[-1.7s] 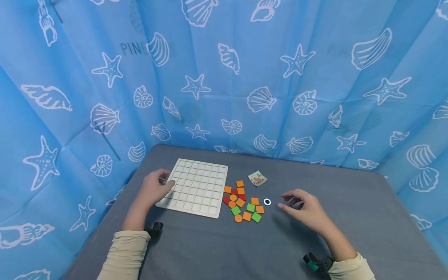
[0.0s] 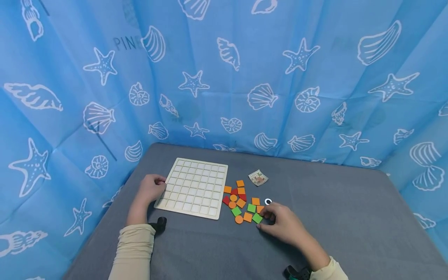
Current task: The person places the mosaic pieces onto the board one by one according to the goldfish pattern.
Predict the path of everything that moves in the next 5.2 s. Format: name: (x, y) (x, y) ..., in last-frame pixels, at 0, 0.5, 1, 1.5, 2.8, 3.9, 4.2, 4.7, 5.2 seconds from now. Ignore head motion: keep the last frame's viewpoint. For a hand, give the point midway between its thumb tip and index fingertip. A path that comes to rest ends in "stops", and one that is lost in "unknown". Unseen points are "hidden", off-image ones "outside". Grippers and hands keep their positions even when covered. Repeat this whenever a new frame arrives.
green square tile: (257, 219) (257, 217) (258, 218) (247, 204) (218, 181) stops
right hand: (262, 222) (260, 220) (261, 220) (250, 206) (222, 182) (227, 181) (236, 187) (251, 205) (254, 209)

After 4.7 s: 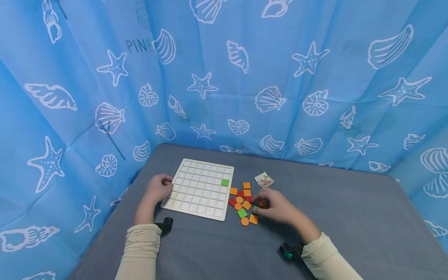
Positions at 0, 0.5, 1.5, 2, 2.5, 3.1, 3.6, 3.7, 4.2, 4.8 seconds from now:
green square tile: (258, 210) (258, 209) (258, 211) (257, 211) (257, 213) (257, 213) (250, 201) (246, 197) (226, 183) (217, 182)
right hand: (257, 207) (260, 211) (261, 212) (260, 214) (260, 214) (260, 214) (254, 203) (249, 198) (229, 184) (220, 182)

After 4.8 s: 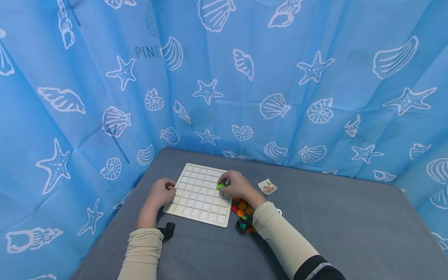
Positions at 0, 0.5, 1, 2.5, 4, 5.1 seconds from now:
orange round tile: (247, 228) (247, 228) (247, 228) (247, 228) (246, 232) (243, 238)
right hand: (223, 187) (224, 187) (235, 183) (252, 221) (251, 223) (248, 227)

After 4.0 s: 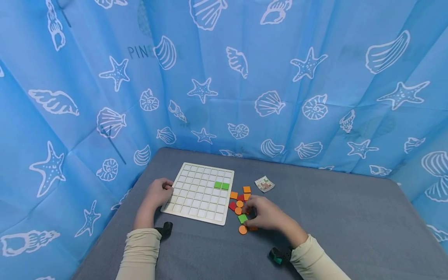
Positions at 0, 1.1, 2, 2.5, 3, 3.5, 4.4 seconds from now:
green square tile: (243, 219) (242, 223) (233, 187) (221, 178) stops
right hand: (248, 220) (244, 225) (234, 189) (223, 179) (221, 179) (225, 176) (265, 186)

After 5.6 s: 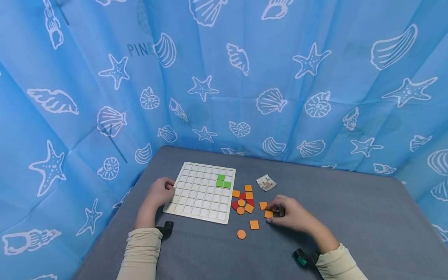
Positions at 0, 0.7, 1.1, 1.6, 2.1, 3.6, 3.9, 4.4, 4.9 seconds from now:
orange square tile: (269, 214) (269, 215) (268, 216) (261, 207) (228, 194) (209, 189) stops
right hand: (272, 215) (271, 216) (271, 217) (264, 210) (231, 196) (216, 188) (234, 183) (261, 198) (266, 206)

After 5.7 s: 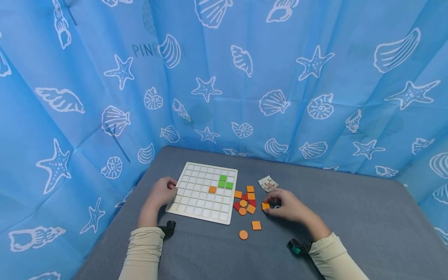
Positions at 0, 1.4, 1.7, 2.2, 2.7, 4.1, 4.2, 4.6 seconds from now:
orange square tile: (265, 206) (216, 195) (210, 196) stops
right hand: (269, 207) (218, 197) (213, 198) (214, 198) (214, 198) (256, 189) stops

